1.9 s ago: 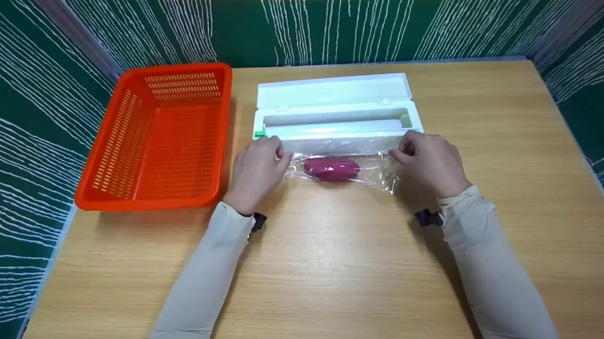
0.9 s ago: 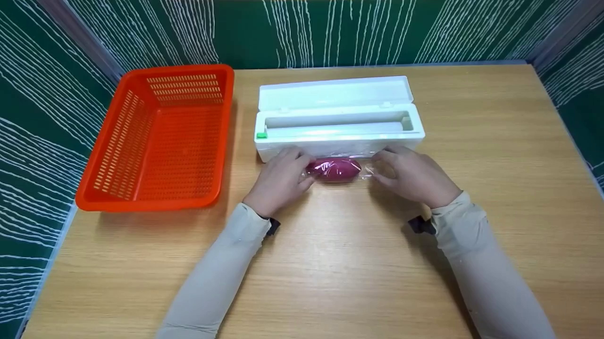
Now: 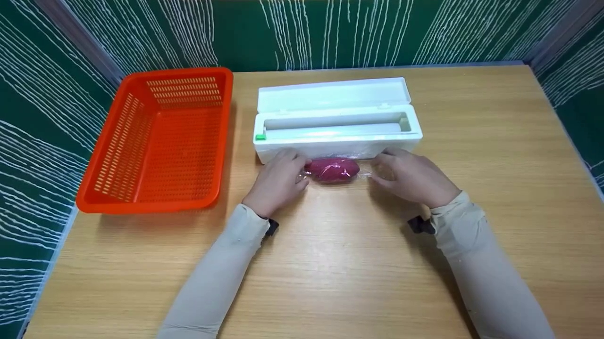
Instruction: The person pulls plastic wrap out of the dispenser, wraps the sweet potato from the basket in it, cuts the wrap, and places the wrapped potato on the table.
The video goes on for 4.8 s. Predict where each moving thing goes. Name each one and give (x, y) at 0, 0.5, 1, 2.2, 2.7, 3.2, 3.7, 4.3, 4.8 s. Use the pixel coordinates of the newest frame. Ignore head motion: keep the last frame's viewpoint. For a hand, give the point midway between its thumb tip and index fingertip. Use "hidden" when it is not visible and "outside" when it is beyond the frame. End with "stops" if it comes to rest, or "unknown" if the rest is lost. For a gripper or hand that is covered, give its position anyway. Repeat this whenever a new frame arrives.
sheet of clear plastic wrap: (339, 167) (340, 166) (343, 167) (276, 163) stops
left hand: (320, 169) (319, 168) (330, 162) (283, 135) (272, 133) (281, 137) (272, 134) (280, 139) (277, 139)
right hand: (383, 171) (389, 169) (422, 143) (396, 137) (360, 140) (328, 137) (342, 137) (287, 130) (270, 132)

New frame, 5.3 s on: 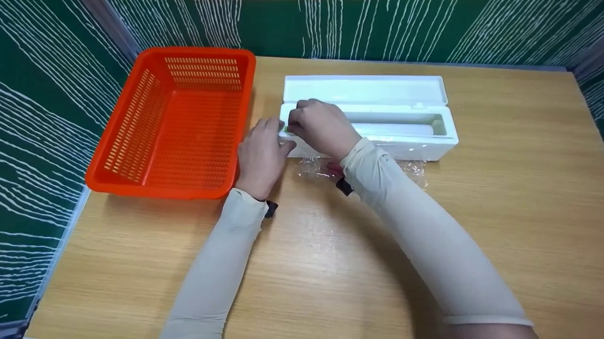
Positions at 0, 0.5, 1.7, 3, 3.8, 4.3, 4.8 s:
green slide cutter: (285, 129) (286, 129) (292, 129) (305, 130) (319, 130) (331, 131) (337, 131)
right hand: (302, 126) (302, 126) (307, 128) (320, 129) (333, 129) (345, 130) (351, 130)

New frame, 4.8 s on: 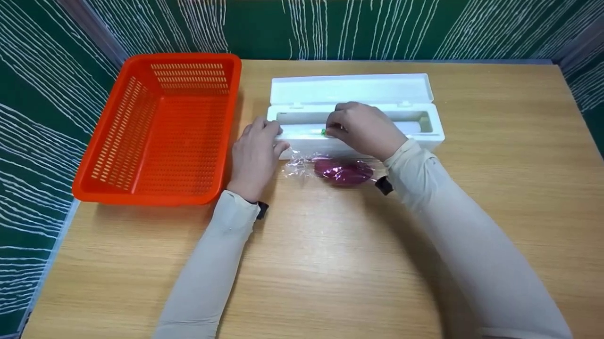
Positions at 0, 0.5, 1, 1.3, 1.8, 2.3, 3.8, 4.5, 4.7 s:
green slide cutter: (324, 132) (330, 133) (349, 133) (367, 133) (404, 133) (425, 133) (439, 132) stops
right hand: (338, 130) (345, 131) (364, 133) (383, 132) (421, 133) (443, 133) (456, 125) (459, 118) (458, 119)

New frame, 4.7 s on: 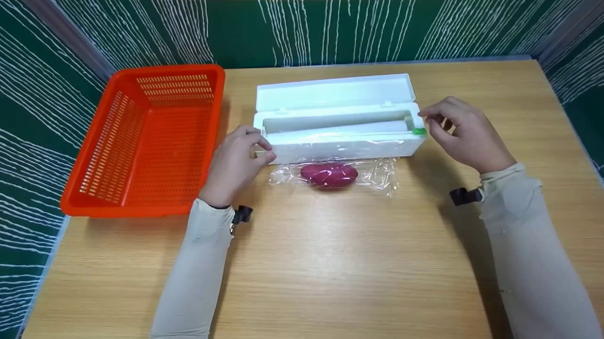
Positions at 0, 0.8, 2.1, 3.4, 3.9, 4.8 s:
purple sweet potato: (328, 175) (328, 175) (329, 179) (333, 180) (333, 180) (337, 188)
sheet of clear plastic wrap: (334, 167) (335, 163) (330, 180) (335, 180) (335, 181) (336, 188)
left hand: (285, 153) (294, 153) (297, 197) (338, 180) (336, 181) (341, 186)
right hand: (436, 118) (414, 136) (386, 180) (377, 189) (371, 175) (365, 187)

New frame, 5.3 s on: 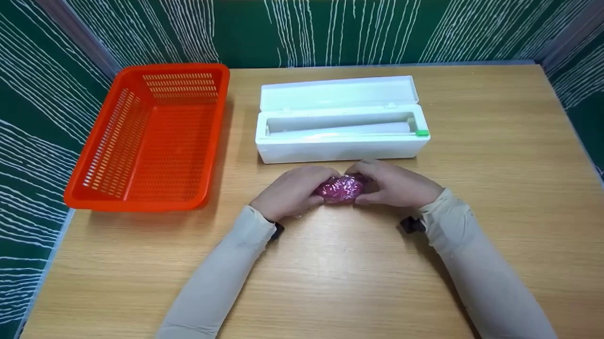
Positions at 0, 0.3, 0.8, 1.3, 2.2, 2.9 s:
left hand: (344, 187) (320, 187) (319, 192) (343, 185) (341, 192) unknown

